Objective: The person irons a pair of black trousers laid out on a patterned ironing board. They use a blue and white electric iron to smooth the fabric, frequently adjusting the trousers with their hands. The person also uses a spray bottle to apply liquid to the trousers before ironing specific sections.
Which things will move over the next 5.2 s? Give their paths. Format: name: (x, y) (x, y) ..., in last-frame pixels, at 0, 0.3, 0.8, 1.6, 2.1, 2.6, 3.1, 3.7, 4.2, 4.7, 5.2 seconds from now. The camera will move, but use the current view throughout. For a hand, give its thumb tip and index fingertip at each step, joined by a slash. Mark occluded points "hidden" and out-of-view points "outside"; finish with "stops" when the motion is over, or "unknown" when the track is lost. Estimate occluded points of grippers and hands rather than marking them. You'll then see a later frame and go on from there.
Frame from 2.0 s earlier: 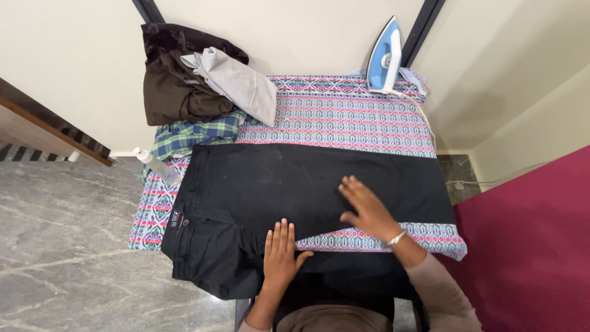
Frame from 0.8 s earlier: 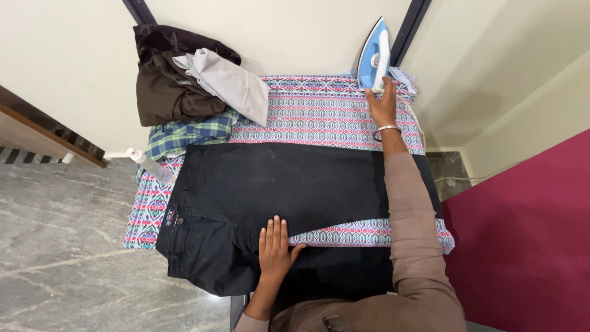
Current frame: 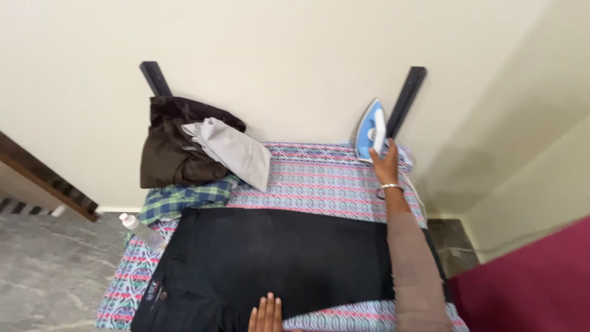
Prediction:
blue and white electric iron: (372, 133) (378, 129) (379, 129) (391, 225) (365, 300) (320, 311) (289, 317) (312, 315) (298, 317) (300, 319) (338, 307)
left hand: (292, 311)/(277, 293) (291, 296)/(284, 284) unknown
right hand: (371, 147)/(393, 135) (376, 137)/(398, 128) (379, 130)/(384, 135) (390, 226)/(399, 221) (355, 309)/(365, 294) (307, 321)/(322, 303) (274, 329)/(289, 309) (296, 324)/(312, 305) (284, 326)/(298, 306) (285, 330)/(299, 309) (328, 315)/(341, 299)

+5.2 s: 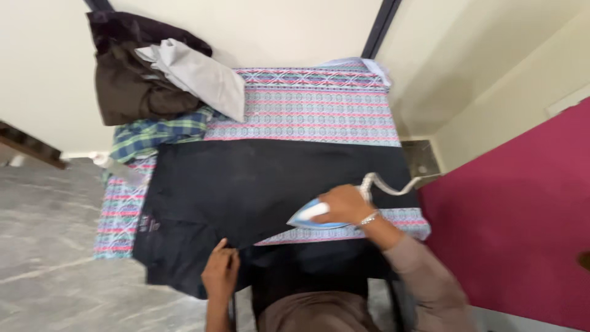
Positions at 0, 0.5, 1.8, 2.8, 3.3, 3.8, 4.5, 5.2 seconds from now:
blue and white electric iron: (324, 211) (377, 202) (355, 204) (364, 195) (344, 185) (295, 184) (332, 162) (316, 155)
left hand: (241, 251)/(241, 253) (243, 249)/(241, 251) (249, 235)/(245, 228) (245, 224)/(246, 206) (245, 225)/(247, 207) (245, 225)/(246, 207) (239, 224)/(242, 206) (246, 227)/(247, 209)
right hand: (316, 221)/(325, 208) (364, 209)/(376, 198) (342, 210)/(355, 199) (351, 195)/(365, 186) (331, 185)/(345, 177) (279, 185)/(297, 175) (317, 161)/(333, 155) (300, 151)/(315, 144)

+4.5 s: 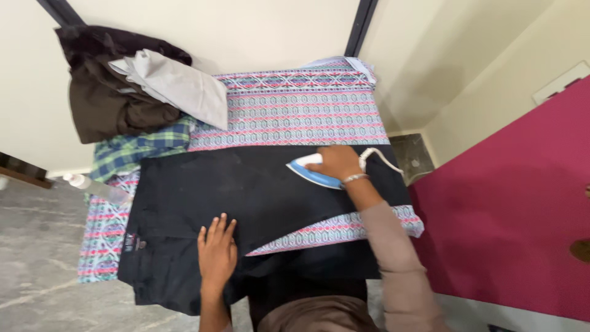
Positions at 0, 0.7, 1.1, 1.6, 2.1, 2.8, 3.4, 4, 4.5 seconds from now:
blue and white electric iron: (321, 168) (304, 162) (340, 162) (293, 155) (335, 157) (265, 175) (280, 169) (268, 169) (329, 160)
right hand: (305, 168)/(322, 160) (287, 159)/(303, 151) (323, 159)/(340, 151) (276, 154)/(291, 146) (321, 155)/(337, 146) (252, 180)/(264, 166) (262, 169)/(278, 159) (250, 169)/(267, 159) (313, 155)/(330, 148)

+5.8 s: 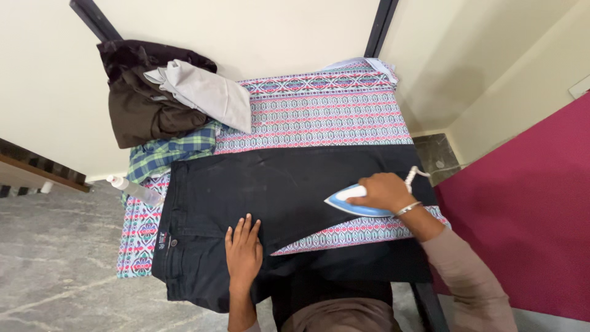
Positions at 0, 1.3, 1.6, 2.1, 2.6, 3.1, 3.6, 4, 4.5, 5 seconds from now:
blue and white electric iron: (361, 199) (374, 174) (360, 164) (301, 158) (288, 163) (279, 170) (257, 173) (276, 167) (263, 154) (334, 144)
left hand: (256, 239)/(257, 221) (246, 239)/(240, 219) (249, 237)/(243, 218) (247, 239)/(244, 221) (247, 239)/(245, 220) stops
right hand: (348, 202)/(366, 191) (356, 163)/(377, 163) (344, 154)/(363, 149) (283, 152)/(300, 147) (269, 155)/(286, 153) (262, 166)/(280, 161) (237, 172)/(255, 164) (257, 160)/(276, 157) (244, 147)/(260, 143) (317, 129)/(335, 131)

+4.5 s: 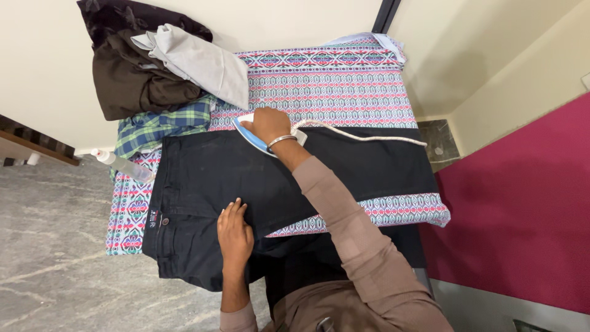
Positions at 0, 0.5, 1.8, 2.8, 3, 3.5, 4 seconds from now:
blue and white electric iron: (261, 134) (336, 125) (427, 86) (372, 17) (364, 14) (356, 14) (357, 15)
left hand: (243, 223)/(243, 205) (242, 223)/(243, 206) (245, 222)/(247, 206) (302, 142)/(297, 120) stops
right hand: (241, 125)/(258, 122) (319, 109)/(337, 112) (439, 89)/(438, 91) (379, 17)/(383, 20) (369, 17)/(373, 21) (361, 17)/(364, 24) (359, 18)/(366, 23)

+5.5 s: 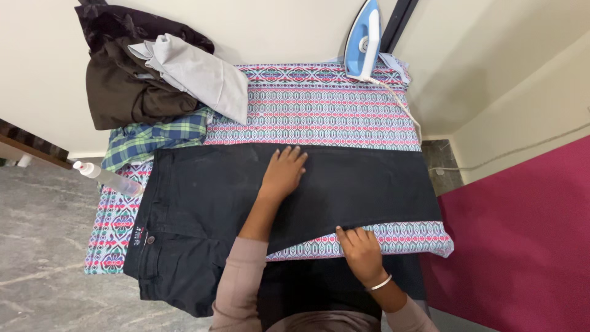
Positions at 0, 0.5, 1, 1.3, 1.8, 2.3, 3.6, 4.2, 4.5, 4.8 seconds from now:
black trousers: (269, 205) (262, 203) (284, 203) (270, 201) (263, 205) (265, 203) (265, 207) (265, 206) (263, 208) (259, 211)
left hand: (303, 170)/(305, 153) (322, 146)/(314, 142) (317, 136)/(310, 136) (281, 133)/(277, 132) (213, 154)/(206, 142) (222, 184)/(210, 184) (278, 213)/(271, 184) (303, 207)/(293, 174) (302, 209)/(287, 175) (295, 218)/(288, 189)
right hand: (341, 237)/(337, 227) (342, 238)/(338, 225) (331, 237)/(331, 226) (294, 243)/(292, 235) (238, 263)/(229, 250) (332, 227)/(337, 218) (425, 168)/(434, 157) (426, 180)/(437, 167) (425, 187)/(438, 174) (418, 194)/(439, 185)

